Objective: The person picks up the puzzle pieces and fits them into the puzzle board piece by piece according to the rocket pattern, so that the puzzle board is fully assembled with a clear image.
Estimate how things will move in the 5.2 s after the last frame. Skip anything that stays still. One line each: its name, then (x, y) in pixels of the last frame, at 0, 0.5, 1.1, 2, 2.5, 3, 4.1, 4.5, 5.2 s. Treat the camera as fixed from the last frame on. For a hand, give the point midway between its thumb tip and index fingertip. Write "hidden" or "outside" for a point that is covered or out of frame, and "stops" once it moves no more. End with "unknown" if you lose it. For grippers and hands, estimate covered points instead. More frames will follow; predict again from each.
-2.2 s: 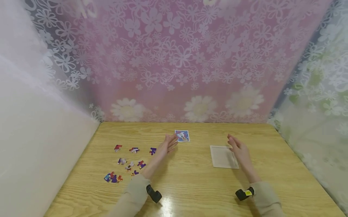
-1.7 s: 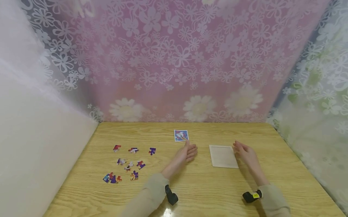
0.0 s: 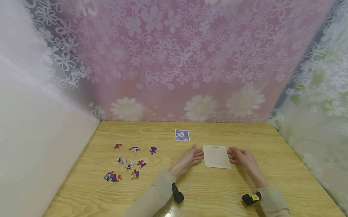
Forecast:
square wooden puzzle board: (217, 157) (212, 156) (205, 157) (195, 157) (189, 159) (186, 159) stops
left hand: (202, 147) (197, 147) (191, 148) (181, 149) (175, 151) (172, 152) (152, 138) (132, 132) (122, 144)
right hand: (234, 148) (229, 148) (222, 148) (213, 149) (208, 150) (204, 150) (199, 156) (198, 158) (198, 158)

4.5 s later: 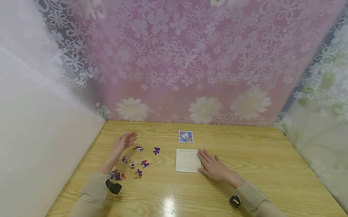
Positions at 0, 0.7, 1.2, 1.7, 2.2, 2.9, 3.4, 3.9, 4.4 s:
red corner puzzle piece: (123, 146) (123, 146) (122, 146) (121, 145) (130, 140) (155, 140) (173, 145) (182, 153) (183, 154)
left hand: (136, 132) (127, 143) (127, 146) (126, 144) (133, 138) (158, 138) (176, 143) (186, 151) (187, 153)

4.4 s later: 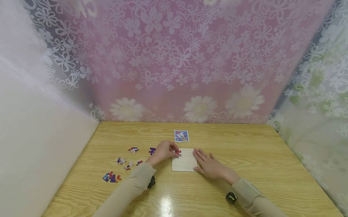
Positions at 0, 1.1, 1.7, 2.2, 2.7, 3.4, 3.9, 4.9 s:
white and navy edge puzzle piece: (134, 149) (134, 149) (134, 149) (134, 149) (133, 150) (134, 145) (146, 142) (177, 142)
left hand: (182, 153) (172, 143) (151, 137) (138, 144) (137, 150) (137, 143) (148, 139) (179, 140)

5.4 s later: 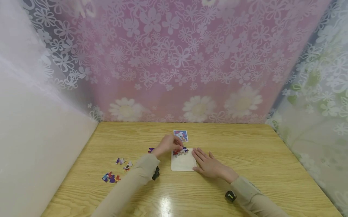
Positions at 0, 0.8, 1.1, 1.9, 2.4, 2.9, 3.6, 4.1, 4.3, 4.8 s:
purple corner puzzle piece: (151, 150) (151, 150) (151, 150) (151, 150) (151, 150) (151, 151) (155, 148) (168, 144) (175, 143) (187, 148)
left hand: (186, 147) (186, 150) (185, 147) (167, 138) (156, 145) (155, 150) (157, 144) (170, 140) (177, 139) (190, 143)

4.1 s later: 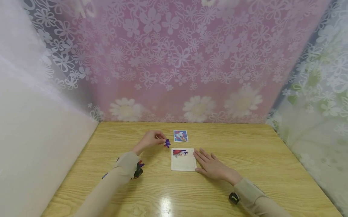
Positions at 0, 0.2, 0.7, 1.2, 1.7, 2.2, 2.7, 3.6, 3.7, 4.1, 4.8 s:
purple corner puzzle piece: (167, 143) (175, 142) (187, 147) (190, 153) stops
left hand: (170, 140) (177, 139) (190, 143) (194, 148) (193, 151) (192, 145) (178, 141) (136, 147) (133, 149) (127, 159) (127, 157)

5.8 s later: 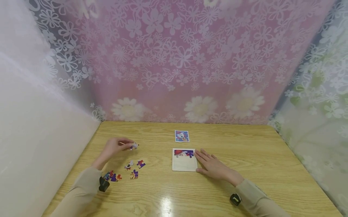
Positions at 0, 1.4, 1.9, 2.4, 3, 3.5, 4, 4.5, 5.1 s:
white and lilac puzzle piece: (134, 146) (174, 152) (179, 157) stops
left hand: (136, 143) (176, 149) (181, 155) (181, 156) (180, 152) (168, 144) (151, 143) (141, 153) (135, 164)

